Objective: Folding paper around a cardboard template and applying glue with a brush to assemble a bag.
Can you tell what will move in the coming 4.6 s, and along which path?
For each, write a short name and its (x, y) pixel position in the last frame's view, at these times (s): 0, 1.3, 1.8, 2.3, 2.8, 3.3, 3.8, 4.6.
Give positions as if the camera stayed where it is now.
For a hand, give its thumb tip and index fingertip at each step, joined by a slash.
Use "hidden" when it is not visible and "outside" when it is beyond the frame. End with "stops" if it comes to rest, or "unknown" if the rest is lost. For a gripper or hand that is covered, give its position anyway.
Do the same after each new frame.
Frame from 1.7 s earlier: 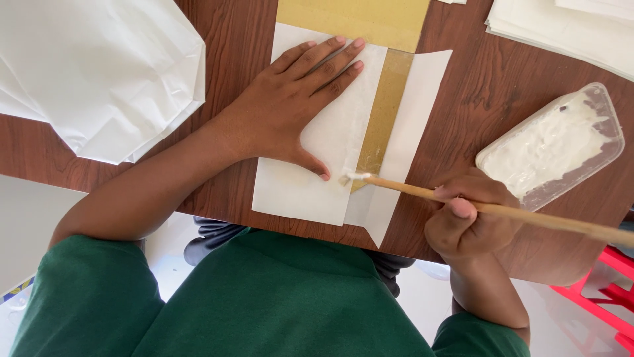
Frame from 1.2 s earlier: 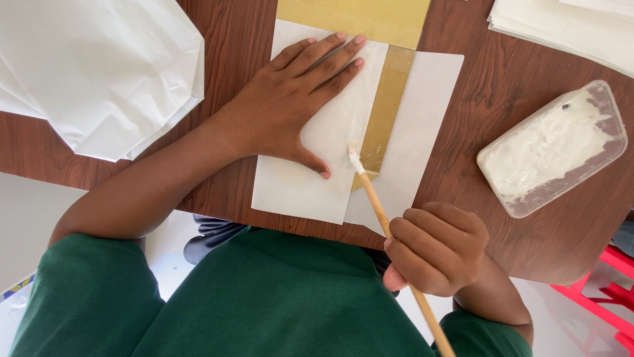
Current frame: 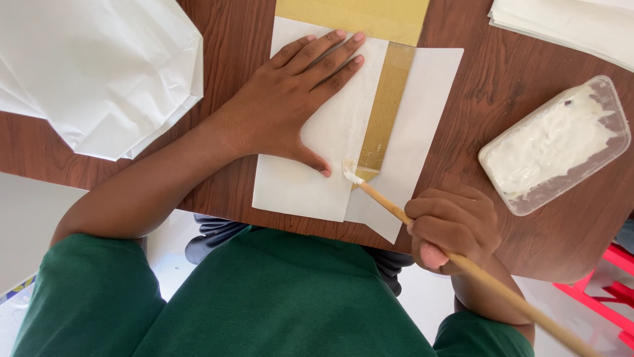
wooden glue brush: (466, 265) (441, 269) (475, 244) (452, 263) (444, 283) (487, 262) (442, 246) (489, 243)
right hand: (433, 253)/(422, 233) (430, 281)/(423, 250) (446, 252)/(417, 243) (413, 262)/(403, 249) (409, 275)/(398, 247) (494, 275)/(460, 246) (404, 246)/(391, 235) (511, 263)/(473, 233)

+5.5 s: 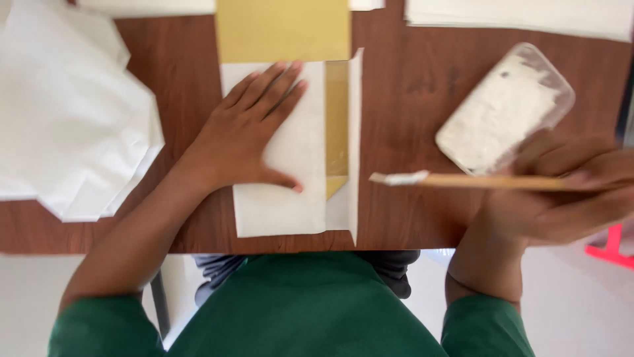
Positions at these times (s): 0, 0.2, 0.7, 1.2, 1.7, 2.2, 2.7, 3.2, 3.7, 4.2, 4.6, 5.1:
wooden glue brush: (505, 182) (599, 148) outside outside (541, 178) (350, 231) (343, 224) (374, 222) (394, 220) (421, 215) (440, 221) (452, 206)
white paper sheet folded into a bag: (295, 149) (299, 145) (319, 157) (317, 149) (304, 147) (310, 141) (310, 140) (310, 142) (307, 145) (306, 147) stops
left hand: (304, 194)/(304, 82) (306, 173)/(307, 83) (312, 150)/(313, 99) (309, 184)/(312, 98) (304, 195)/(298, 102) (306, 189)/(297, 98) (305, 190)/(298, 99) (306, 193)/(296, 101) (304, 194)/(296, 101) stops
right hand: (630, 192)/(574, 184) outside outside outside outside (385, 283)/(386, 248) (372, 264)/(379, 243) (393, 246)/(399, 235) (394, 229)/(391, 224) (427, 218)/(410, 204) (454, 227)/(422, 207) (438, 211)/(422, 206)

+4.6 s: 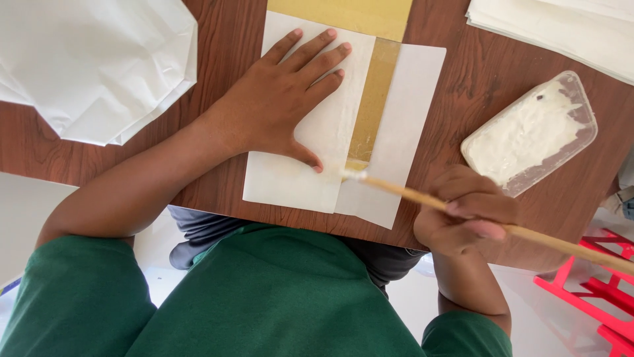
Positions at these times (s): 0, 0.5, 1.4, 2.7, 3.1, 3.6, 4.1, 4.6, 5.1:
wooden glue brush: (485, 222) (498, 210) (583, 135) stops
white paper sheet folded into a bag: (335, 121) (334, 124) (320, 138) (311, 131) (315, 124) (315, 120) (313, 124) (312, 126) (312, 131)
left hand: (321, 174)/(337, 75) (322, 173)/(337, 74) (306, 150)/(325, 84) (320, 112)/(332, 75) (323, 110)/(334, 76) (324, 109)/(334, 79) (325, 113)/(335, 81) (331, 113)/(351, 66) (330, 110)/(351, 62)
right hand: (488, 231)/(452, 207) (477, 212)/(450, 205) (633, 132)/(577, 169) (350, 126)/(370, 135) (349, 123)/(365, 139) (352, 124)/(366, 139) (346, 124)/(360, 139) (352, 110)/(365, 124) (363, 100)/(370, 114)

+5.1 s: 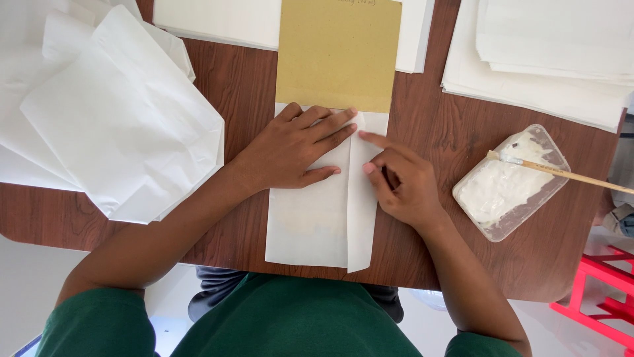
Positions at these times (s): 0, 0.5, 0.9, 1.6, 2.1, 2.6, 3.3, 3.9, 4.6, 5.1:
left hand: (339, 169)/(353, 129) (339, 170)/(343, 127) (348, 164)/(352, 125) (342, 150)/(365, 118) (329, 174)/(344, 138) (335, 170)/(349, 136) (344, 168)/(343, 134) (334, 169)/(342, 137) stops
right hand: (368, 163)/(374, 173) (357, 183)/(372, 187) (397, 181)/(406, 197) (386, 182)/(392, 194) (397, 164)/(410, 148) (381, 161)/(385, 168) (377, 162)/(386, 168) (364, 164)/(368, 166) stops

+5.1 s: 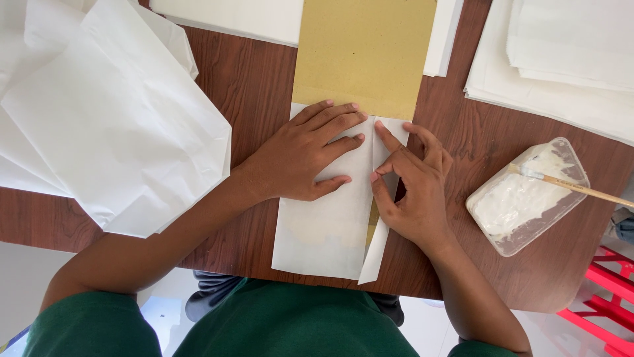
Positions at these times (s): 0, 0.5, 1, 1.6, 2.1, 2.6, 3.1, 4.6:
white paper sheet folded into a bag: (338, 193) (340, 197) (341, 199) (339, 203) (337, 198) (340, 224) (325, 223) (330, 199)
left hand: (348, 178)/(358, 145) (348, 174)/(359, 146) (348, 170)/(356, 149) (347, 156)/(357, 148) (338, 151)/(350, 150) (329, 302)/(354, 242) (298, 274)/(316, 267) (308, 228)/(301, 215)
right hand: (377, 175)/(380, 180) (407, 166)/(396, 148) (383, 165)/(393, 148) (332, 286)/(354, 224) (330, 344)/(341, 307) (416, 299)/(417, 286) (416, 287)/(412, 275) (355, 225)/(368, 227)

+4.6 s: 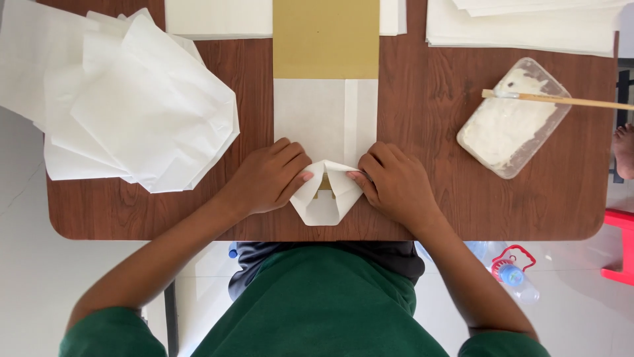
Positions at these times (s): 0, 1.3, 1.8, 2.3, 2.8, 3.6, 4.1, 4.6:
white paper sheet folded into a bag: (325, 149) (328, 128) stops
left hand: (309, 173)/(304, 169) (323, 136)/(318, 140) (324, 129)/(321, 139) (322, 126)/(318, 138) (321, 126)/(321, 133) (323, 132)/(321, 136) stops
right hand: (352, 168)/(366, 171) (339, 129)/(339, 134) (337, 127)/(338, 131) (346, 136)/(356, 145) (344, 133)/(356, 145) (331, 121)/(331, 126) (330, 120)/(331, 127) (330, 122)/(330, 132)

